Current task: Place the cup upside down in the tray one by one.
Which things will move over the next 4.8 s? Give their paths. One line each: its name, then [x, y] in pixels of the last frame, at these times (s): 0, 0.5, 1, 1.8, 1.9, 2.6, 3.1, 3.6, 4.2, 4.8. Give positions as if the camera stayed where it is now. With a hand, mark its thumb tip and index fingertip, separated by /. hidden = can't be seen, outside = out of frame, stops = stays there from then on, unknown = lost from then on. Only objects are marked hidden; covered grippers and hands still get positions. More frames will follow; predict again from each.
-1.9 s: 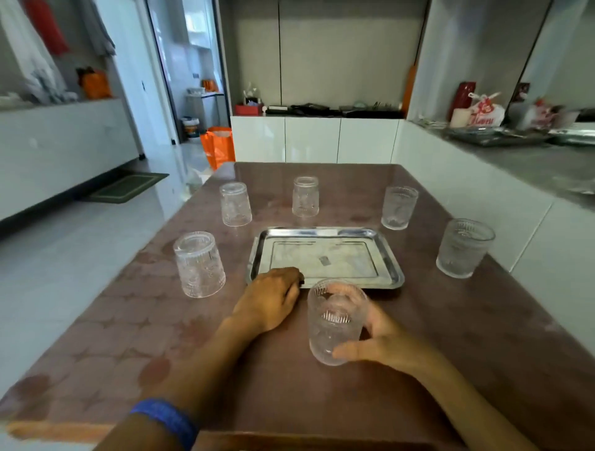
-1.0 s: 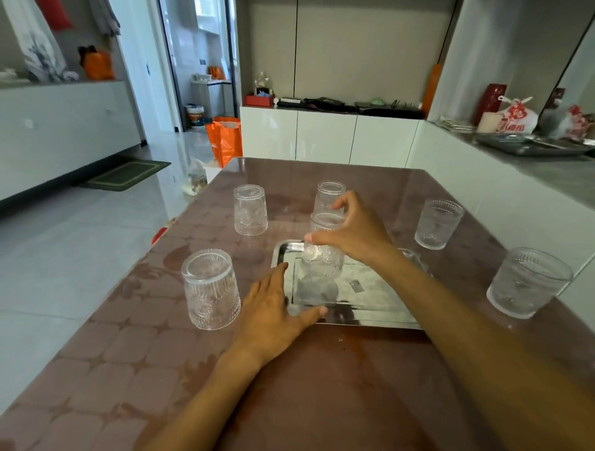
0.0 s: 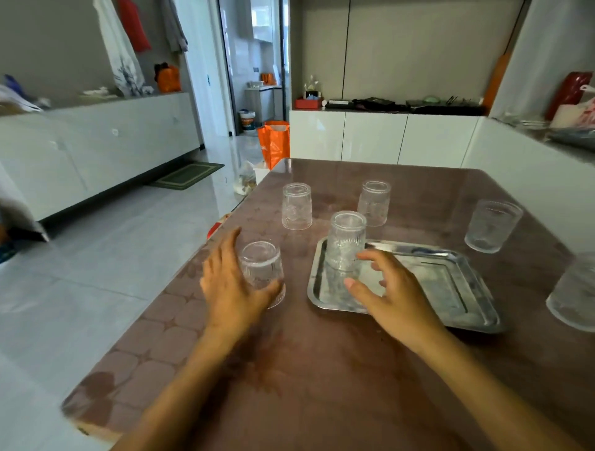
clear ribbed glass cup: [263, 273] [361, 259] [390, 247] stops
clear ribbed glass cup: [576, 293] [576, 293] [576, 293] [576, 293] outside [496, 248] [430, 252] stops
clear ribbed glass cup: [297, 206] [297, 206] [297, 206] [297, 206] [297, 206] [297, 206] [297, 206] [297, 206] [297, 208] [317, 236]
left hand: [285, 281]/[250, 239] [378, 292]/[376, 234] [350, 285]/[330, 269] [340, 280]/[337, 269] [339, 278]/[337, 268] [318, 267]/[330, 260] [318, 273]/[331, 263] [311, 261]/[320, 253] [312, 220]/[291, 209] [341, 266]/[321, 236]
right hand: [345, 280]/[352, 254] [338, 283]/[363, 236] [376, 250]/[399, 228] [523, 268]/outside [571, 274]/outside [493, 239]/[528, 217] [418, 243]/[438, 231] [382, 287]/[387, 277] [391, 283]/[383, 275] [394, 284]/[391, 276]

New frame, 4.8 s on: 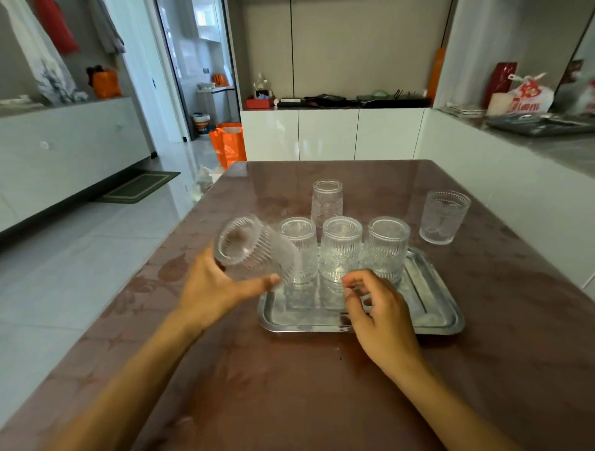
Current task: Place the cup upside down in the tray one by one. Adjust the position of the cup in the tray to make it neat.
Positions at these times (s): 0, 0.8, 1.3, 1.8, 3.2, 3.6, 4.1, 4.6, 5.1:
clear ribbed glass cup: [258, 251] [295, 283] stops
clear ribbed glass cup: [326, 203] [326, 203] [324, 203] [331, 174] [349, 282] stops
clear ribbed glass cup: [443, 217] [443, 217] [443, 217] [443, 217] [445, 218] [437, 206] [431, 277] [407, 284] [399, 282]
left hand: [284, 285]/[262, 250] [261, 256]/[260, 240] [265, 256]/[272, 246] [268, 252]/[272, 252] [259, 247]/[268, 239] [251, 238]/[267, 237] [257, 240]/[273, 249] [270, 309]/[270, 261] [292, 327]/[289, 253]
right hand: [348, 294]/[343, 286] [382, 250]/[380, 242] [321, 199]/[329, 174] [328, 164]/[340, 146] [422, 234]/[466, 211] [425, 221]/[456, 197] [415, 272]/[447, 233] [421, 318]/[428, 245] [403, 323]/[393, 258]

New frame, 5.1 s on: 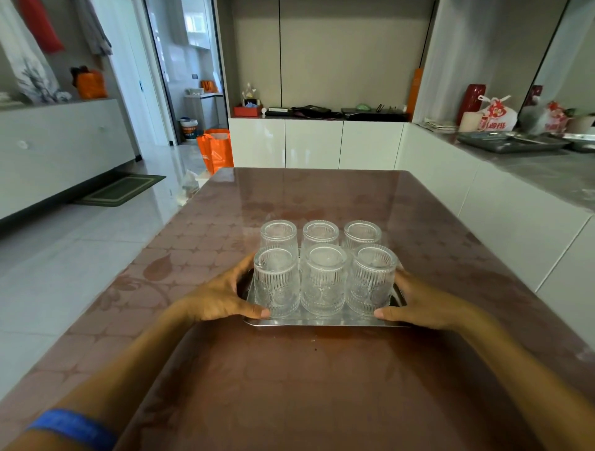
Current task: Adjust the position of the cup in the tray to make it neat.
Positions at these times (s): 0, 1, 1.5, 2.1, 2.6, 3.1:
left hand: [271, 320]/[271, 253] [258, 286]/[254, 235] [246, 224]/[282, 232] [312, 178]/[315, 209] [287, 187]/[287, 215] [245, 217]/[260, 230]
right hand: [373, 316]/[366, 259] [392, 299]/[382, 245] [401, 227]/[368, 240] [332, 287]/[315, 304] [271, 307]/[261, 304] [374, 278]/[358, 290]

